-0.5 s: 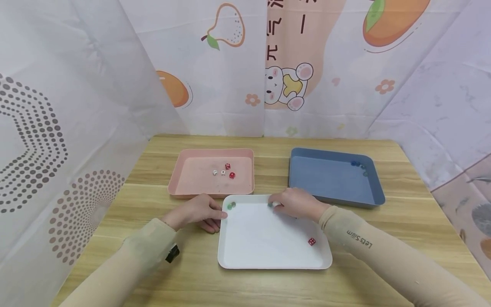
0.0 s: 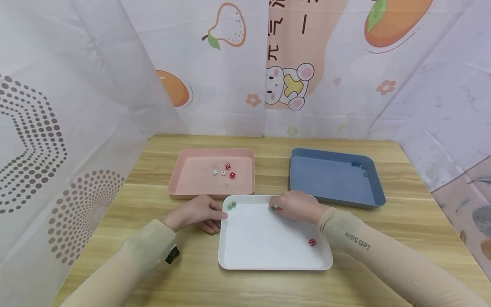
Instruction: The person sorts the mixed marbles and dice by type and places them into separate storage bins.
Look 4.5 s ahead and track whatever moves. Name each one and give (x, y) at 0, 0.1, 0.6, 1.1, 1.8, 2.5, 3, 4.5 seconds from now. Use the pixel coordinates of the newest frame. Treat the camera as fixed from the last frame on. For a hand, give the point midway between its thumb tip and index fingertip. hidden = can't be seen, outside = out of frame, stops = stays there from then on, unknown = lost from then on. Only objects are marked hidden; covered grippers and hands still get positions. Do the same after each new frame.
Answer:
green glass marble: (274, 207) (274, 207) (275, 207) (275, 207) (283, 200) (309, 177) (326, 172) (340, 171)
right hand: (272, 212) (272, 212) (274, 212) (275, 213) (282, 204) (307, 179) (324, 174) (340, 174)

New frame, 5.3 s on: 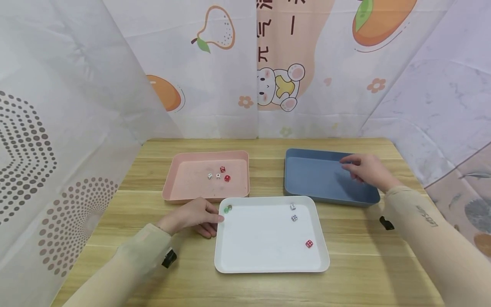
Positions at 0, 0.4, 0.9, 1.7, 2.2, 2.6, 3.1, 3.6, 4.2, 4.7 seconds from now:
left hand: (220, 225) (219, 225) (216, 217) (225, 212) (225, 215) (223, 216) (223, 215) (238, 194) (282, 173) (305, 171)
right hand: (341, 166) (327, 184) (322, 207) (316, 218) (316, 218) stops

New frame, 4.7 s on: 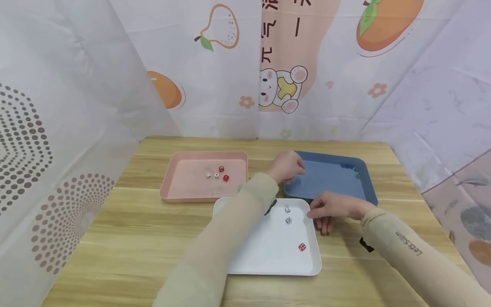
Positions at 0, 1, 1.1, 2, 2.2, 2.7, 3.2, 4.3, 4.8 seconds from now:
amber-green glass marble: (237, 208) (237, 208) (237, 208) (237, 208) (237, 208) (237, 208) (237, 208) (282, 210) hidden
left hand: (305, 173) (310, 179) (310, 179) (311, 175) (308, 174) (267, 192) (245, 212) (282, 215) (281, 211)

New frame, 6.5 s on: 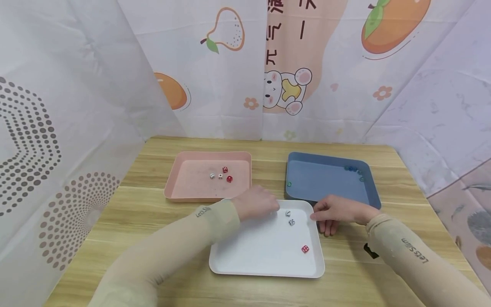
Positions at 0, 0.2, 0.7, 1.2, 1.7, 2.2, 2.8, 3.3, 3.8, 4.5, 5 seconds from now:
amber-green glass marble: hidden hidden (268, 206) (278, 194) (289, 171) (293, 165) hidden hidden hidden hidden (289, 170)
left hand: (269, 213) (266, 211) (269, 211) (281, 202) (293, 175) (295, 166) (294, 168) (287, 165) (290, 165) (289, 163) (266, 169)

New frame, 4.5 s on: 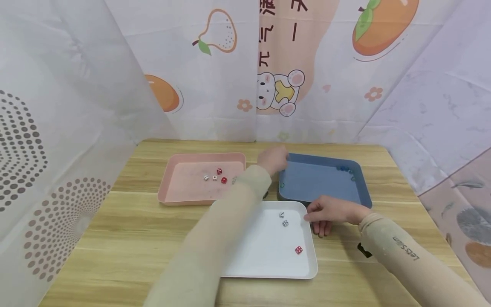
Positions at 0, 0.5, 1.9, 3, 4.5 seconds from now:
red die: (298, 250) (298, 250) (298, 250) (300, 246) (256, 172)
left hand: (283, 165) (260, 171) (202, 229) (208, 239) (207, 239)

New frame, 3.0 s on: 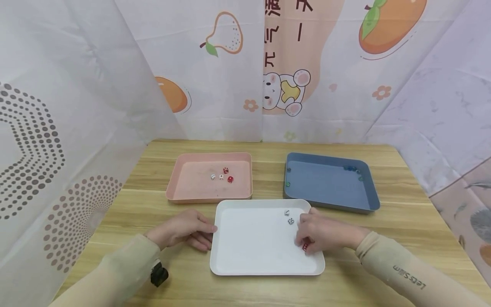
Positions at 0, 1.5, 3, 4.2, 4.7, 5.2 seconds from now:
red die: (305, 245) (261, 171) (247, 163) (246, 173) stops
right hand: (303, 255) (258, 175) (243, 172) (273, 168) (288, 186) (299, 203)

